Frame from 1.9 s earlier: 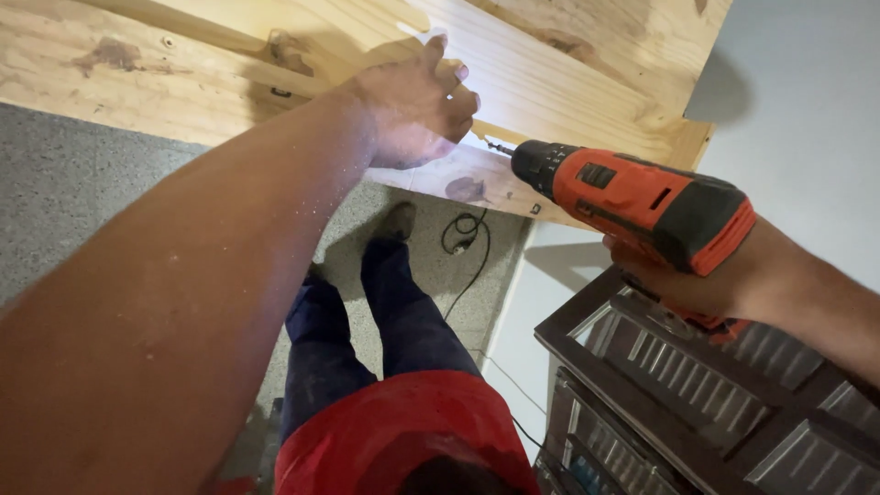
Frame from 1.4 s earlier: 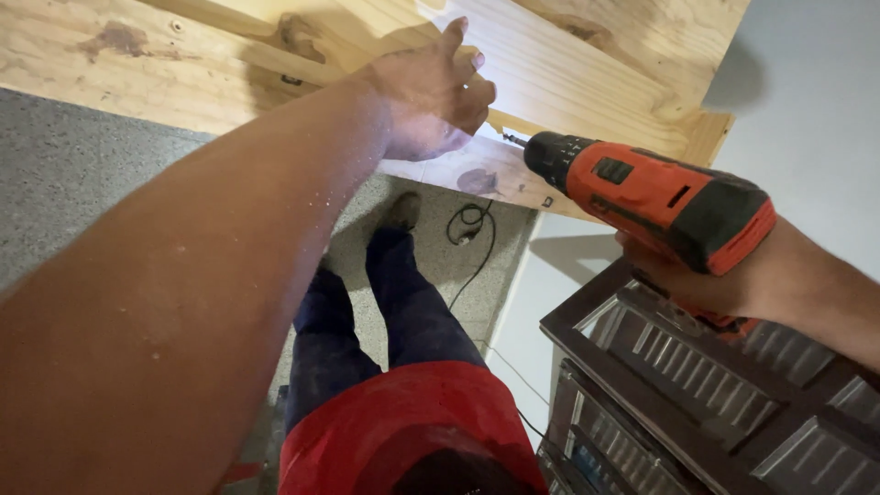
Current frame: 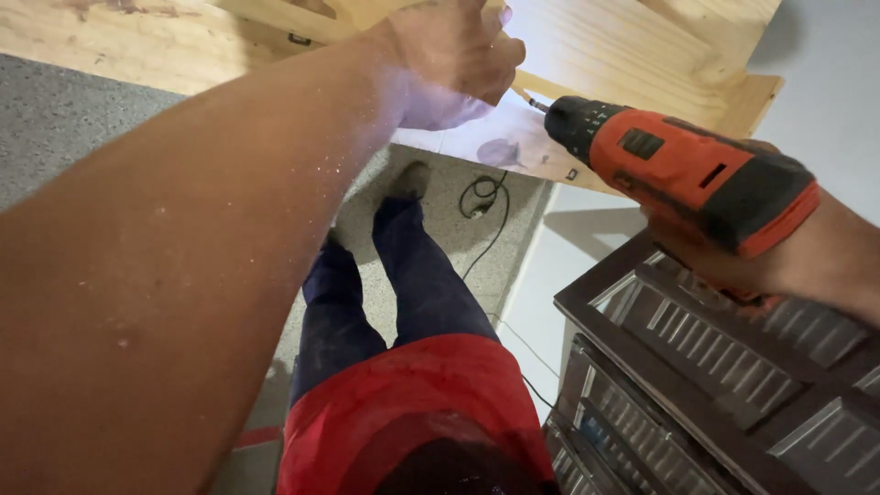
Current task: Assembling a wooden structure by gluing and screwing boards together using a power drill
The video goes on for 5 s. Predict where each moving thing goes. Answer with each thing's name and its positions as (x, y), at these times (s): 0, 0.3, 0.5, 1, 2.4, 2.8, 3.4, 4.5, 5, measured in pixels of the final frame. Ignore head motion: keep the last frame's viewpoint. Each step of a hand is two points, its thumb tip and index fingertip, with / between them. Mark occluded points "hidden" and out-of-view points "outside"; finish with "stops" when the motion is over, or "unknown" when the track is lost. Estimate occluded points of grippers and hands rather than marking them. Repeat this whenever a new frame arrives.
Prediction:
orange and black cordless drill: hidden hidden hidden (746, 161) hidden hidden hidden outside outside
left hand: (496, 90)/(478, 71) (474, 73)/(480, 69) (502, 63)/(485, 75) (494, 70)/(488, 66) (485, 75)/(485, 63) (489, 76)/(498, 53) (520, 100)/(537, 63) (469, 106)/(491, 47) (459, 98)/(498, 43)

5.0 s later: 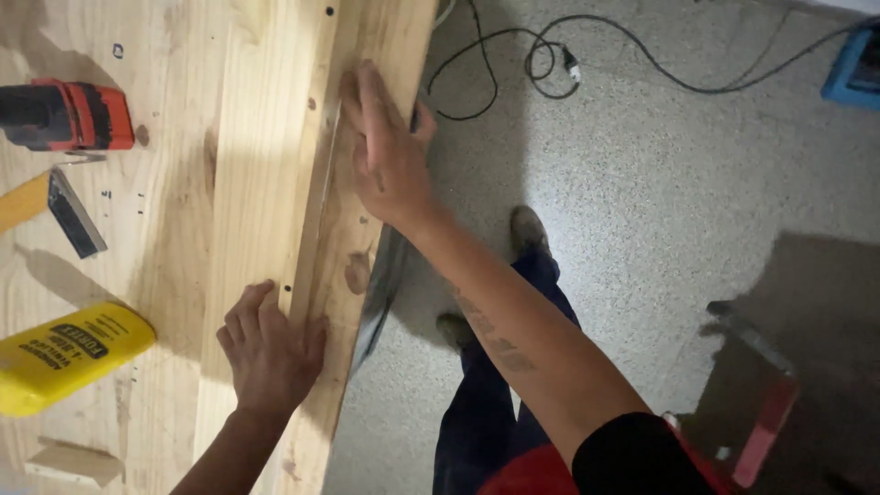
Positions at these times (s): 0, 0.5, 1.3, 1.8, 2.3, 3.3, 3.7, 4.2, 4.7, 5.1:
left hand: (319, 316)/(274, 296) (319, 323)/(274, 294) (324, 315)/(284, 308) (318, 315)/(287, 319) (306, 330)/(282, 307) outside outside outside stops
right hand: (360, 131)/(370, 72) (369, 176)/(373, 139) (367, 193)/(365, 145) (361, 231)/(353, 201) (355, 286)/(339, 277) outside outside outside outside outside

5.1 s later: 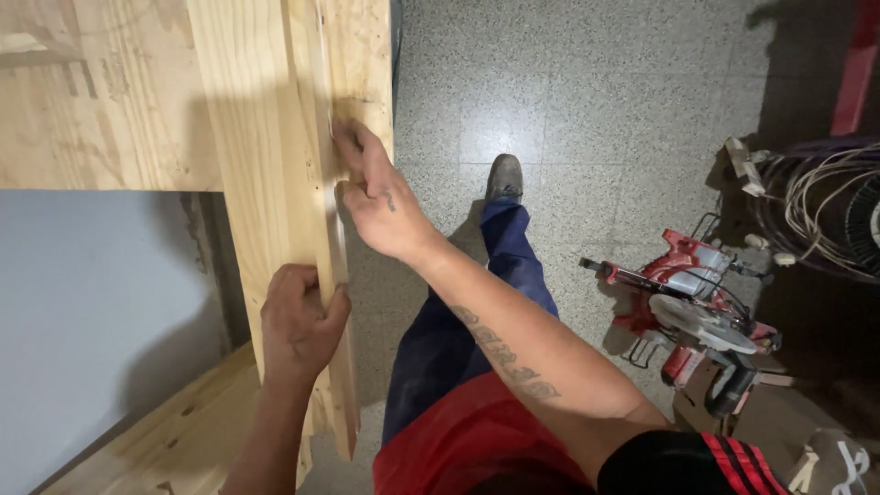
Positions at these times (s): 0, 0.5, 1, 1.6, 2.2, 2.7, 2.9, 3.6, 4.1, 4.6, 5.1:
left hand: (344, 285)/(320, 285) (347, 293)/(321, 290) (350, 292)/(322, 287) (355, 296)/(323, 288) (292, 267)/(313, 282) (304, 81)/(261, 76) outside outside outside outside outside
right hand: (346, 193)/(349, 120) (349, 203)/(348, 130) (379, 235)/(353, 169) (356, 229)/(351, 152) (580, 301)/(583, 299) (666, 232)/(657, 235) (667, 208)/(655, 216) (726, 28)/(711, 50) (778, 16)/(767, 29) outside outside

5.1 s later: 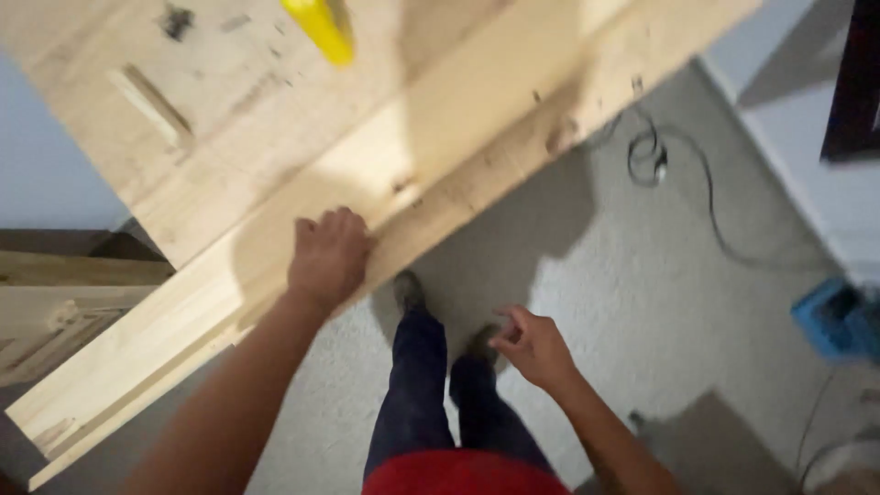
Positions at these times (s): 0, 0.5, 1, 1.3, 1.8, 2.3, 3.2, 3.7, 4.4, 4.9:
orange and black cordless drill: outside outside outside outside outside outside outside (424, 225) (359, 233) (365, 229)
black screw: (235, 23) (235, 23) (301, 130) (350, 209) (353, 223) (360, 229) (362, 227) (362, 227) (363, 224) (370, 226)
left hand: (370, 240)/(357, 231) (362, 242)/(361, 234) (347, 237)/(351, 237) (355, 238)/(355, 239) (358, 236)/(359, 234) (362, 236)/(362, 233) (347, 237)/(350, 238) (356, 239)/(356, 237) (355, 244)/(365, 233) (352, 238)/(361, 239)
right hand: (487, 340)/(497, 315) (252, 80)/(235, 55) (254, 77)/(261, 73) (355, 209)/(353, 197) (355, 221)/(350, 219) (359, 241)/(356, 218) outside (430, 253)/(466, 270) (388, 258)/(398, 257) (399, 260)/(405, 256)

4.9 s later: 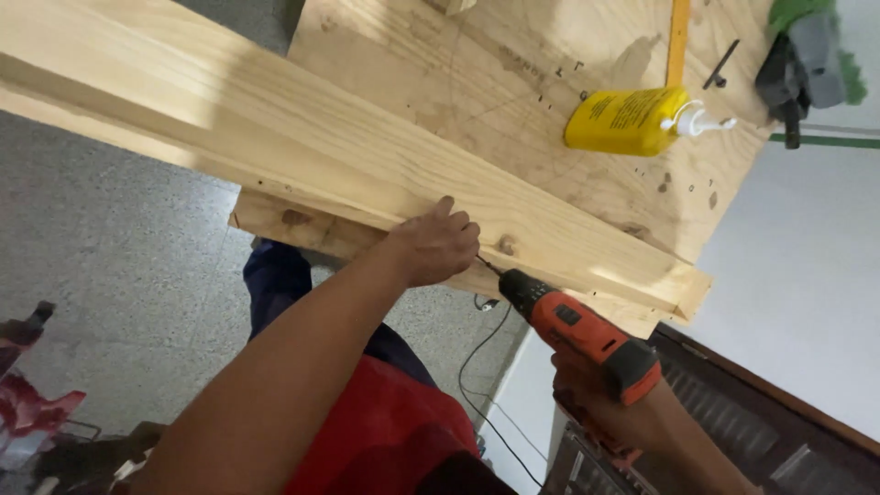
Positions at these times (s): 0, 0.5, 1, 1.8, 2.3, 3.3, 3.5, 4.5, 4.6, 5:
orange and black cordless drill: (588, 351) (563, 345) (556, 332) (552, 325) (545, 327) (544, 325) (546, 323) (760, 308) (771, 264) (732, 171)
black screw: (483, 260) (481, 257) (482, 251) (480, 258) (478, 258) (479, 262) (479, 262) (466, 251) stops
left hand: (458, 245)/(457, 250) (439, 254)/(452, 243) (451, 260)/(449, 254) (457, 253)/(448, 251) (459, 254)/(453, 249) (458, 247)/(452, 253) (456, 252)/(459, 251) (457, 251)/(459, 247) (457, 252)/(460, 243) (475, 289)/(474, 259)
right hand: (560, 368)/(566, 370) (547, 356)/(563, 365) (548, 344)/(560, 363) (547, 343)/(556, 345) (541, 349)/(556, 346) (536, 341)/(542, 337) (539, 336)/(548, 335) (752, 290)/(747, 282) (765, 242)/(757, 244) (713, 159)/(737, 152)

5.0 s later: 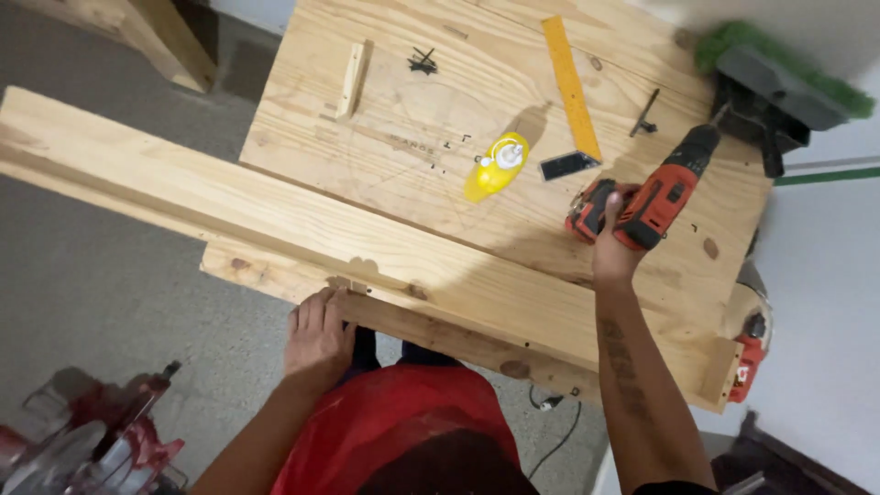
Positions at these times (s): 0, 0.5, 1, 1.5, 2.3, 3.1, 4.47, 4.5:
long pine board assembly: (378, 258) (378, 258) (384, 258) (378, 277) (366, 298) (358, 300) (415, 288) (415, 288)
left hand: (355, 321)/(341, 289) (346, 316)/(352, 308) (363, 310)/(369, 304) (335, 329)/(348, 327) (275, 347)/(326, 332) (284, 317)/(308, 321) (351, 356)/(354, 355) (339, 361)/(340, 354)
right hand: (604, 193)/(630, 182) (514, 300)/(545, 281) (415, 282)/(429, 246) (409, 301)/(420, 262) (401, 320)/(407, 281) (409, 323)/(414, 287) (504, 273)/(518, 204) (510, 245)/(528, 188)

